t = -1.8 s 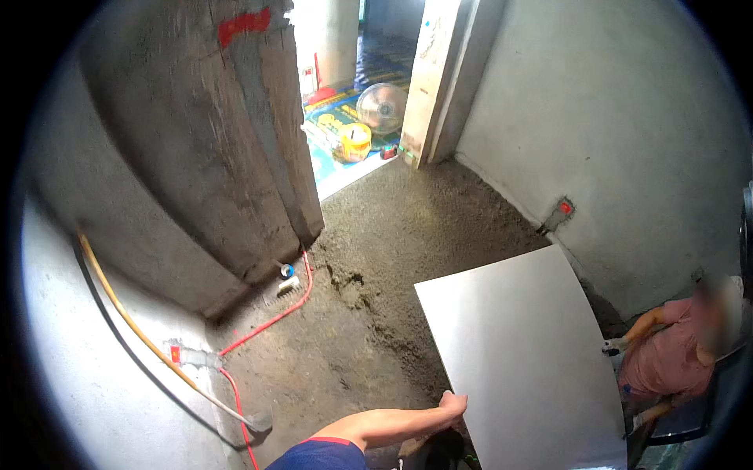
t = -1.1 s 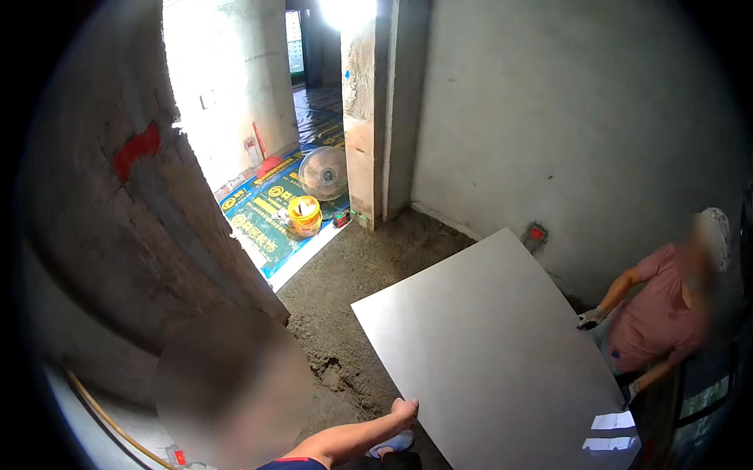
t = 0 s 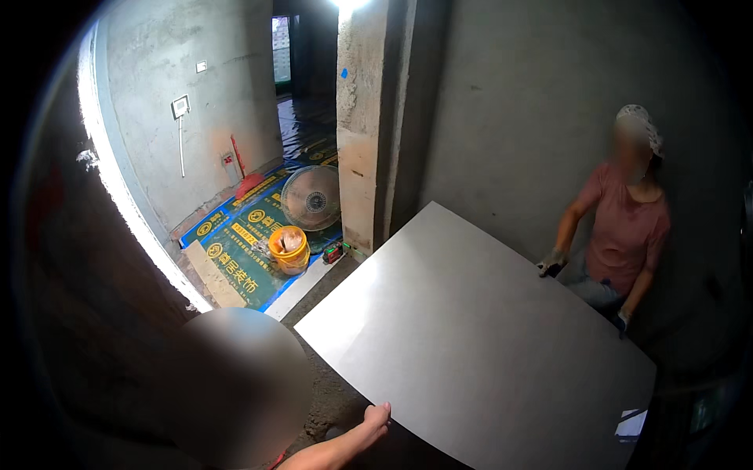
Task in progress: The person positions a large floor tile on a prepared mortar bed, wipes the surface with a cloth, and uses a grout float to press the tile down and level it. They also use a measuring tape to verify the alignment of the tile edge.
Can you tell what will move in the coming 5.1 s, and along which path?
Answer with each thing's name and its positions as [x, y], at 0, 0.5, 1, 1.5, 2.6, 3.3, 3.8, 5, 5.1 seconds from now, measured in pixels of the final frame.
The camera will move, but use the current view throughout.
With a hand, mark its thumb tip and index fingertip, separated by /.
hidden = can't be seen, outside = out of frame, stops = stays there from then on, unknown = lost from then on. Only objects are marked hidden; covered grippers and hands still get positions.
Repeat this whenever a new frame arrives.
large glossy white floor tile: [476, 347] [450, 341] [431, 342] [412, 345] [388, 350] [381, 347] stops
left hand: [387, 402]/[388, 411] [364, 396]/[364, 406] [343, 396]/[343, 404] [327, 390]/[328, 398] [317, 389]/[318, 391] [310, 389]/[307, 393] [307, 389]/[304, 394] stops
right hand: outside [510, 465]/[504, 467] [496, 463]/[488, 463] [459, 465]/[452, 461] [427, 460]/[421, 459] [412, 455]/[408, 451] [408, 458]/[404, 454] [407, 451]/[398, 450] [407, 451]/[398, 450]

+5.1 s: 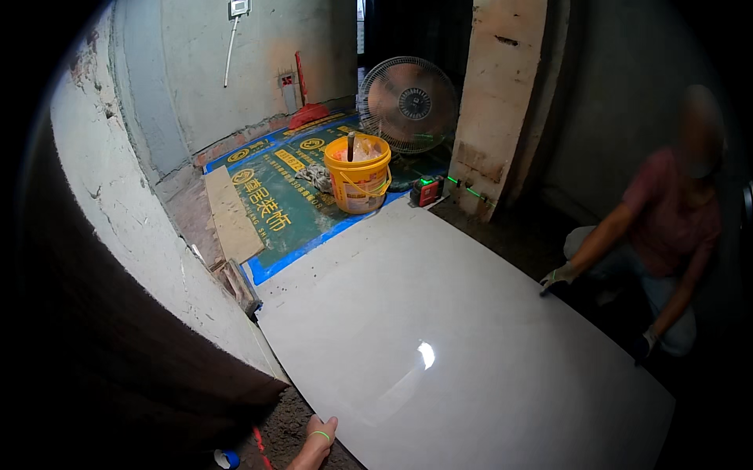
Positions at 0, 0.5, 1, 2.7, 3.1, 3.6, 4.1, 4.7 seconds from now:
large glossy white floor tile: [465, 358] [464, 359] [460, 360] [449, 355] stops
left hand: [335, 418]/[327, 417] [338, 415]/[330, 416] [337, 417]/[328, 422] [370, 379]/[341, 366] [345, 292]/[315, 283] [339, 289]/[309, 283] [339, 299]/[310, 287] [340, 300]/[309, 291]
right hand: outside outside outside outside [510, 409]/[517, 405] [470, 335]/[487, 323] [469, 309]/[487, 297] [438, 269]/[462, 260]

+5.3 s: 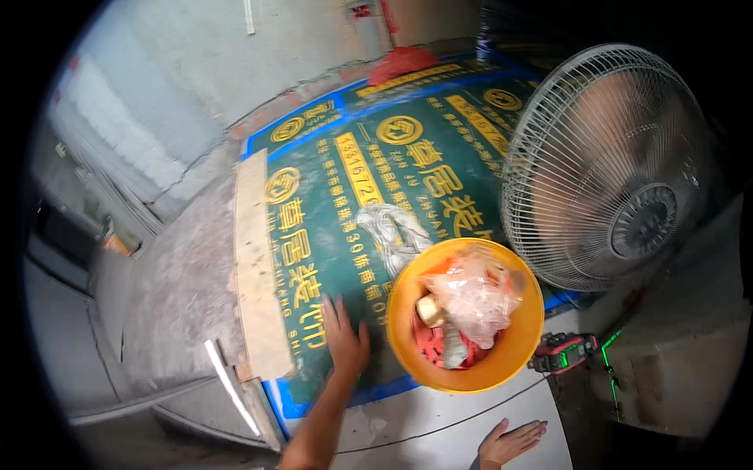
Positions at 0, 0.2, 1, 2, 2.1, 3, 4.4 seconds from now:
crumpled white cloth: [392, 233] [389, 227] outside hidden hidden hidden hidden
left hand: [361, 328]/[340, 304] [398, 271]/[397, 246] outside/[260, 456] unknown
right hand: [509, 421]/[541, 422] [506, 422]/[542, 423] outside unknown

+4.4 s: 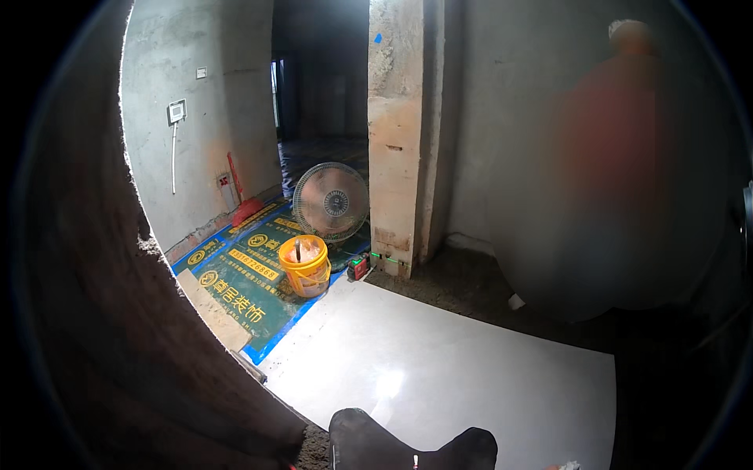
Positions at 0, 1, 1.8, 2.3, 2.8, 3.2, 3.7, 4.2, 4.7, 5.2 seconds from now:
crumpled white cloth: [569, 465] outside outside outside outside [459, 432] outside outside [556, 446] [422, 346]
left hand: outside outside outside [540, 468]/outside [387, 410]/[389, 413] [358, 425]/[360, 424] outside [343, 418]/[334, 419] [328, 404]/[311, 398] [319, 376]/[298, 369]
right hand: outside outside outside outside outside [459, 446]/[459, 433] outside outside/[557, 466] [547, 445]/[560, 440] [416, 351]/[416, 339]

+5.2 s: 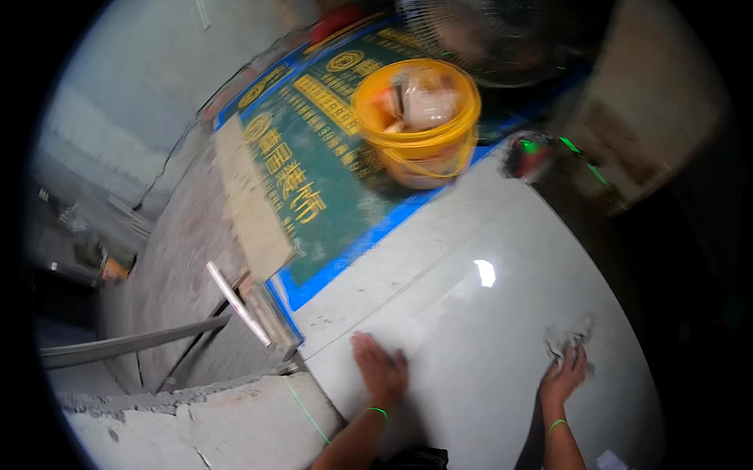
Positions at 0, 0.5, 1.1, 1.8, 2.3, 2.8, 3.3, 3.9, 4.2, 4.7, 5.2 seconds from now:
crumpled white cloth: [568, 341] [381, 204] stops
grout float with white handle: [266, 315] [266, 315] [262, 318] outside outside outside outside [636, 455] [661, 456] [667, 433] [658, 388]
left hand: [400, 353]/[368, 335] [418, 368]/[386, 350] [399, 360]/[373, 342] [437, 397]/[407, 371] [543, 427]/[539, 400] unknown
right hand: [560, 363]/[571, 347] [309, 277]/[320, 253] [276, 326]/[290, 312] outside outside outside outside [630, 467]/outside outside [632, 466]/[620, 467] [628, 431]/[613, 437]

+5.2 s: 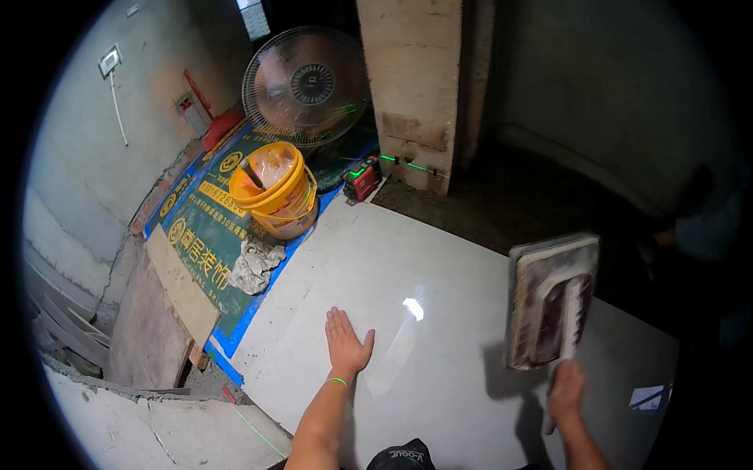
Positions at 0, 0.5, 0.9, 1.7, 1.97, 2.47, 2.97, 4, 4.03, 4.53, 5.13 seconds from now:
grout float with white handle: [552, 301] [458, 270] [440, 236] [415, 351] [383, 352] [405, 289] [448, 376] [578, 447] [532, 455] [505, 469] [430, 432]
right hand: [555, 359]/[547, 375] [474, 318]/[476, 336] [463, 289]/[467, 311] [463, 378]/[468, 399] [413, 389]/[423, 401] [430, 351]/[429, 371] [472, 390]/[488, 404] outside outside outside [459, 451]/[464, 456]

